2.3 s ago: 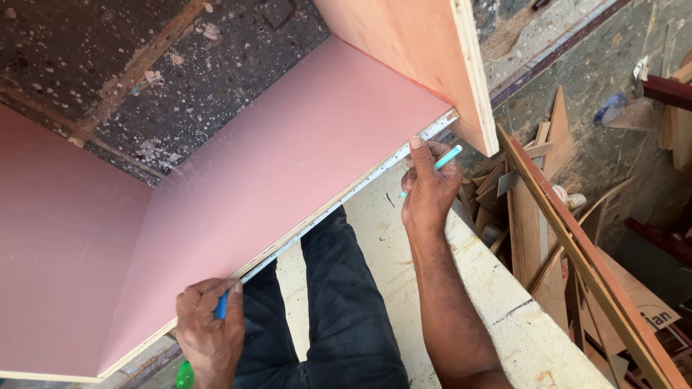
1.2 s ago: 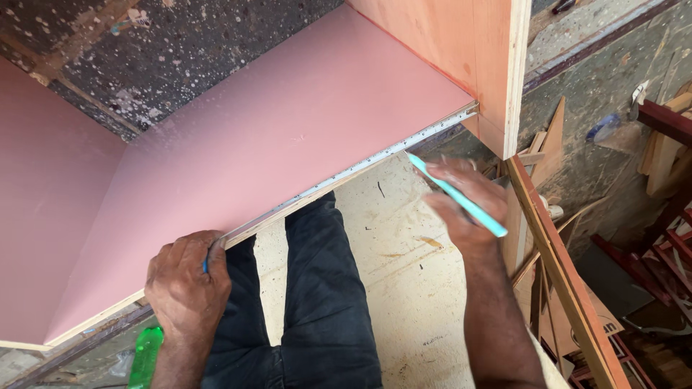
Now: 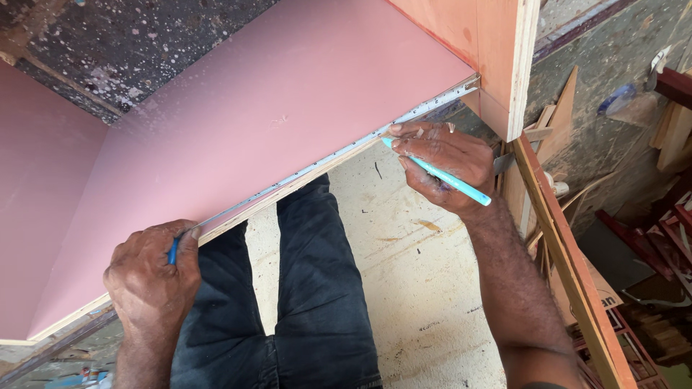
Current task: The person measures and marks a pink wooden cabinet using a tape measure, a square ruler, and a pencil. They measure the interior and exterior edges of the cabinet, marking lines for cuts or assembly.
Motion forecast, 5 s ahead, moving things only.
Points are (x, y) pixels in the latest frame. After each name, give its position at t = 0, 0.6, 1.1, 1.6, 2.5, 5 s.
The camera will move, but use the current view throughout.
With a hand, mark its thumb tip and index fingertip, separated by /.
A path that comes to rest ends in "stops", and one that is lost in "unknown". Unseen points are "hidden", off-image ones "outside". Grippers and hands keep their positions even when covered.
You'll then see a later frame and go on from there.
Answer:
blue tape measure: (174, 250) (173, 248) (174, 249) (162, 259) hidden hidden
turquoise pencil: (437, 173) (438, 171) (437, 174) (453, 191) (372, 99) outside
dark metal try square: hidden hidden hidden hidden (378, 61) outside
left hand: (195, 230)/(186, 229) (194, 228)/(187, 227) (194, 228)/(188, 226) (188, 238)/(180, 233) (275, 195)/(267, 191) unknown
right hand: (403, 154)/(398, 146) (405, 152)/(401, 146) (404, 152)/(399, 145) (421, 167)/(416, 159) (365, 93)/(375, 91) outside

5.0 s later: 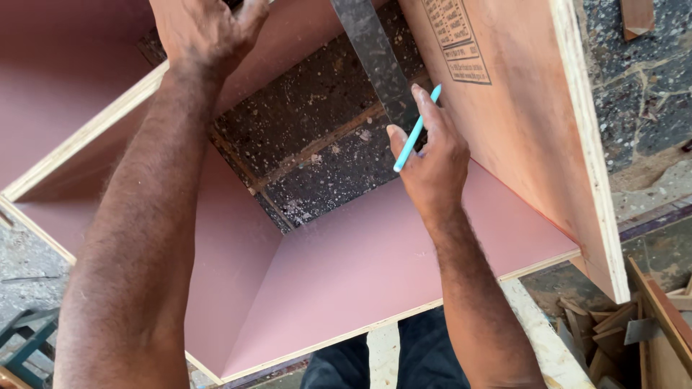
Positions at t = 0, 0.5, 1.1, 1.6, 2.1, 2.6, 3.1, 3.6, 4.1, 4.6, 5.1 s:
turquoise pencil: (417, 129) (426, 137) outside outside outside outside (426, 16) (436, 151) (499, 364) (575, 376) outside
dark metal try square: (368, 43) (354, 13) (364, 27) (365, 33) (369, 33) (372, 40) (374, 44) (359, 57) (373, 305) (383, 306) outside
left hand: (242, 13)/outside outside outside outside outside outside outside (272, 40)/(238, 17) (336, 335)/(325, 317) outside/(359, 372) (384, 373)/(383, 320)
right hand: (390, 129)/(420, 85) (399, 139)/(427, 92) outside outside outside outside (401, 11)/(400, 8) (403, 149)/(419, 121) (464, 355)/(475, 333) (556, 360)/(566, 343) (480, 375)/(536, 368)

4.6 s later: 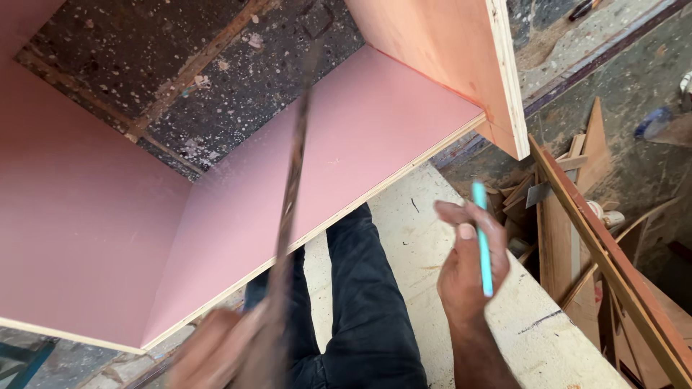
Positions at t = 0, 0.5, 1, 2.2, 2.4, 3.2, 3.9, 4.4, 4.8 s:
turquoise pencil: (482, 238) (476, 268) (442, 241) (431, 188) (431, 190) (446, 198) (455, 204) (462, 207) (464, 206)
dark metal try square: (288, 221) (361, 313) (390, 183) (405, 173) stops
left hand: (270, 339)/(269, 296) (298, 289)/(286, 236) (355, 200)/(344, 168) (365, 201)/(367, 177) stops
right hand: (466, 228)/(473, 209) (396, 262)/(445, 238) (413, 240)/(436, 229) (396, 189)/(422, 169) (397, 190)/(422, 170) (435, 190)/(436, 177) (443, 191)/(441, 183) stops

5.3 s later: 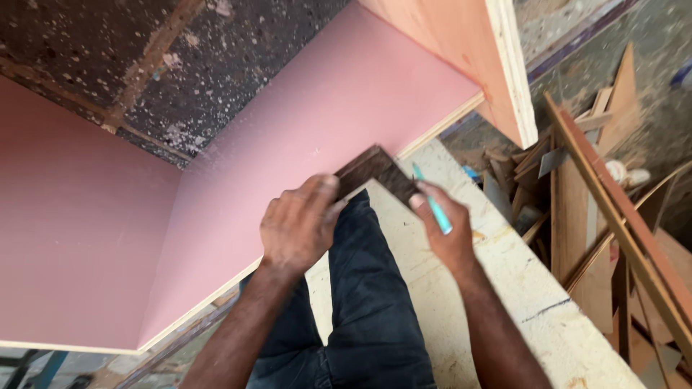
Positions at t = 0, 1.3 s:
turquoise pencil: (432, 200) (430, 179)
dark metal try square: (389, 173) (359, 140)
left hand: (337, 200)/(328, 173) (343, 222)/(344, 178)
right hand: (417, 200)/(420, 183) (396, 192)/(412, 168)

